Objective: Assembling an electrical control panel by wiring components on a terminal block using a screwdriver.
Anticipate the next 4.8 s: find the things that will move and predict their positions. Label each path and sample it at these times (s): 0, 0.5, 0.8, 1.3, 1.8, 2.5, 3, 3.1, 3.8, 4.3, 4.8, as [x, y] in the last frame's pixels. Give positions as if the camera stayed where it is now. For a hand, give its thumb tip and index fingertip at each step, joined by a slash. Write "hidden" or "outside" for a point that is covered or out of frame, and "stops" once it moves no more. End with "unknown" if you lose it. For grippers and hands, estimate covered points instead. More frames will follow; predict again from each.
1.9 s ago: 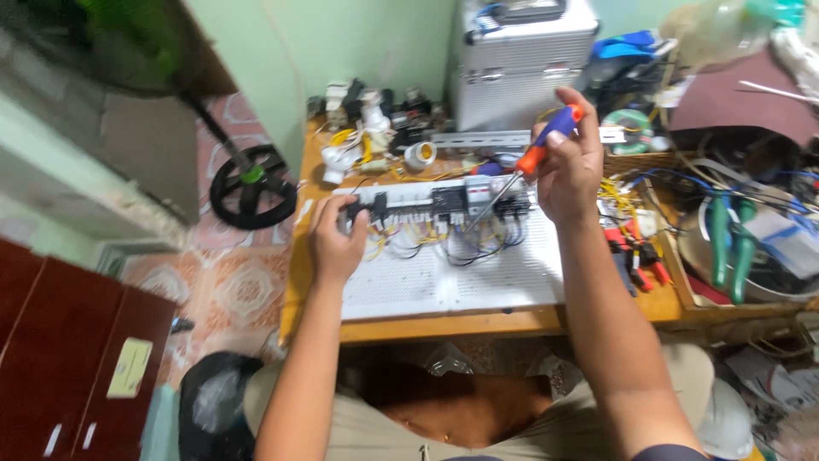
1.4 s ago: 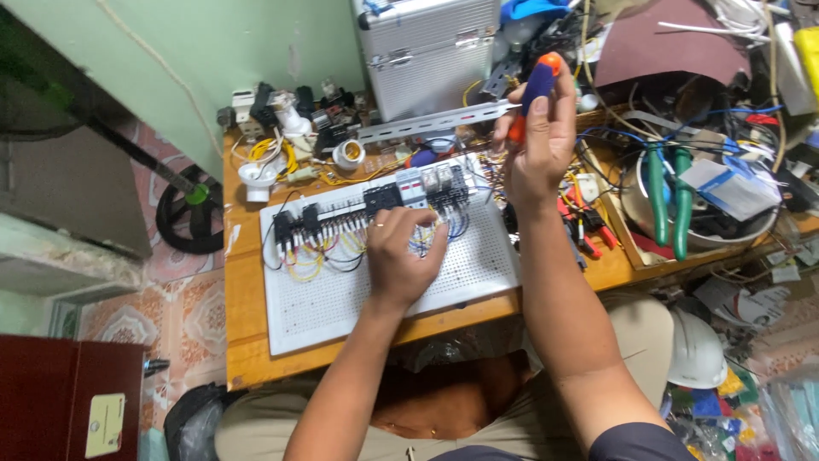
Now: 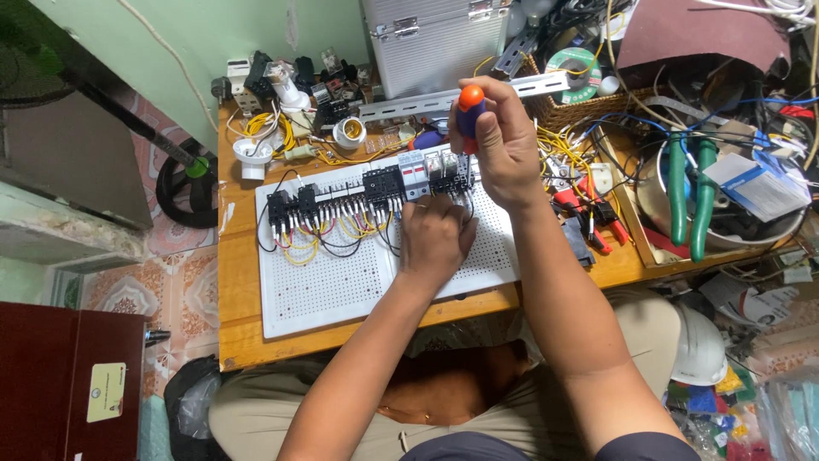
blue and orange screwdriver: [470, 138] [480, 133] [485, 136] [472, 121] [477, 132] [473, 120] [454, 122] [457, 122] [480, 127] [482, 128] [495, 124]
left hand: [477, 219]/[459, 225] [478, 219]/[465, 218] [474, 219]/[461, 224] [477, 218]/[463, 227] [479, 220]/[464, 218] [478, 219]/[462, 226] [476, 222]/[460, 224] [476, 222]/[461, 223] [468, 219]/[461, 224] [485, 240]/[466, 245] [470, 226]/[462, 224]
right hand: [484, 117]/[463, 89] [507, 91]/[473, 94] [524, 91]/[467, 100] [488, 85]/[465, 91] [504, 68]/[464, 101] [454, 125]/[450, 98] [449, 160]/[464, 152] [456, 159]/[467, 150] [466, 155]/[468, 143] [472, 151]/[466, 146] [479, 145]/[473, 147]

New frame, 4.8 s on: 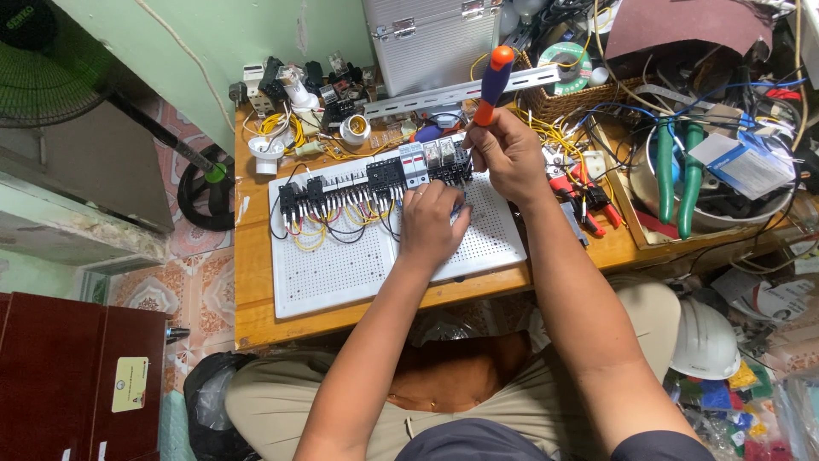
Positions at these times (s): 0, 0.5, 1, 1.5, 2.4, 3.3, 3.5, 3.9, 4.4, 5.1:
blue and orange screwdriver: [486, 108] [473, 125] [481, 117] [472, 118] [471, 115] [463, 119] [464, 120] [463, 124] stops
left hand: [468, 208]/[460, 206] [465, 203]/[459, 201] [464, 204]/[459, 200] [465, 203]/[459, 198] [463, 205]/[459, 198] [461, 168]/[458, 163] [463, 158]/[463, 159] [461, 161]/[460, 160] [460, 170]/[456, 160] [457, 199]/[451, 198]
right hand: [472, 128]/[467, 130] [455, 146]/[467, 136] [455, 146]/[459, 136] [456, 146]/[459, 144] [459, 141]/[462, 143] [452, 147]/[450, 138] [455, 146]/[453, 132] [453, 98]/[476, 91] [461, 132]/[453, 121] [457, 137]/[438, 106]

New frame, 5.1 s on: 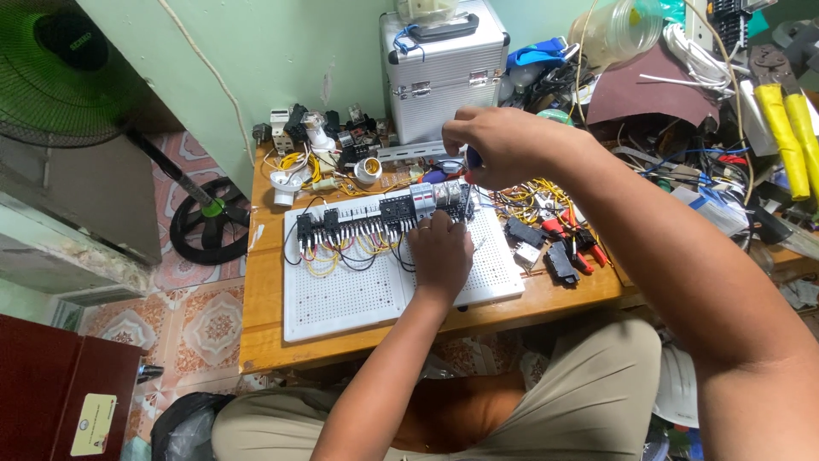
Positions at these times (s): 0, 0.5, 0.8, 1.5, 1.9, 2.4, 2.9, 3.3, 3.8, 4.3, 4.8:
left hand: [462, 236]/[456, 234] [468, 229]/[456, 232] [477, 247]/[467, 250] [476, 255]/[467, 262] [475, 253]/[468, 259] [479, 254]/[468, 258] [478, 254]/[466, 256] [479, 253]/[467, 258] [460, 243]/[451, 241] [449, 241]/[451, 238] [457, 244]/[452, 239]
right hand: [471, 178]/[455, 151] [472, 171]/[460, 153] [470, 163]/[469, 147] [460, 163]/[472, 153] [454, 169]/[468, 153] [463, 153]/[484, 156] [436, 180]/[459, 146] [466, 173]/[457, 156] [462, 162]/[472, 150] [461, 158]/[462, 151] [457, 159]/[459, 156]

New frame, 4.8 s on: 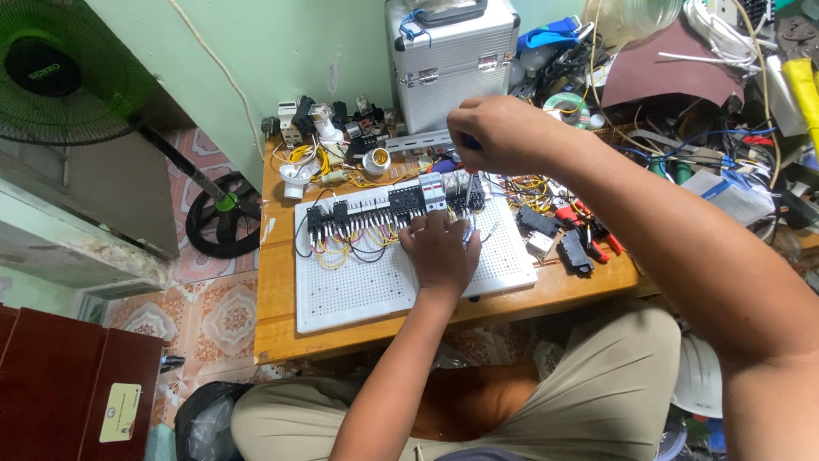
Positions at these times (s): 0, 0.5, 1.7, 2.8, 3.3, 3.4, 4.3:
left hand: [466, 235]/[461, 230] [468, 231]/[462, 233] [479, 234]/[466, 251] [464, 235]/[462, 224] [467, 232]/[461, 229] stops
right hand: [465, 149]/[466, 145] [456, 155]/[469, 134] [456, 158]/[461, 129] [469, 167]/[452, 128] [458, 153]/[463, 112] [458, 170]/[458, 119] [467, 157]/[461, 130]

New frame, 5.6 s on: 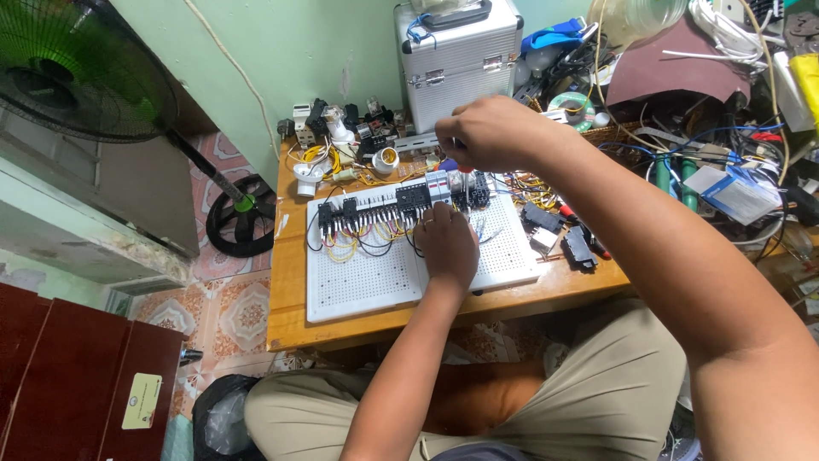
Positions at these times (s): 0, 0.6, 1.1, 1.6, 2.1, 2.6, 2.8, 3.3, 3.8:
left hand: [463, 228]/[458, 225] [467, 238]/[467, 236] [469, 233]/[470, 232] [482, 236]/[480, 236] [467, 231]/[473, 219] [480, 232]/[472, 233] [468, 235]/[457, 239] stops
right hand: [453, 152]/[456, 150] [456, 153]/[462, 138] [462, 157]/[450, 143] [463, 153]/[461, 128] [467, 161]/[455, 135] [471, 155]/[454, 140] [473, 156]/[456, 139] [456, 152]/[456, 134] [455, 153]/[453, 134]

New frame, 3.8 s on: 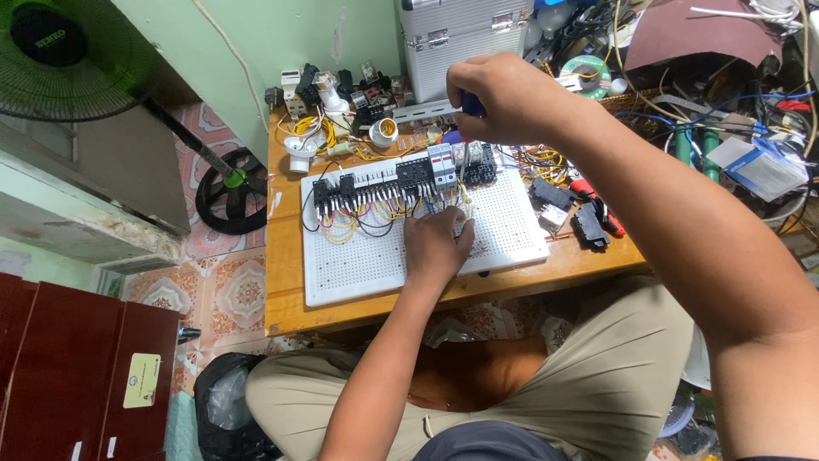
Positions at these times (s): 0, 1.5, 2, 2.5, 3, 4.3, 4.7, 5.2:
left hand: [471, 219]/[462, 221] [466, 218]/[462, 211] [463, 215]/[459, 225] [467, 217]/[451, 236] [469, 222]/[461, 220] stops
right hand: [463, 126]/[462, 104] [456, 105]/[436, 95] [467, 117]/[444, 93] [459, 113]/[447, 85] [437, 115]/[459, 77] [461, 117]/[458, 98] [467, 125]/[463, 104] [463, 139]/[454, 108]

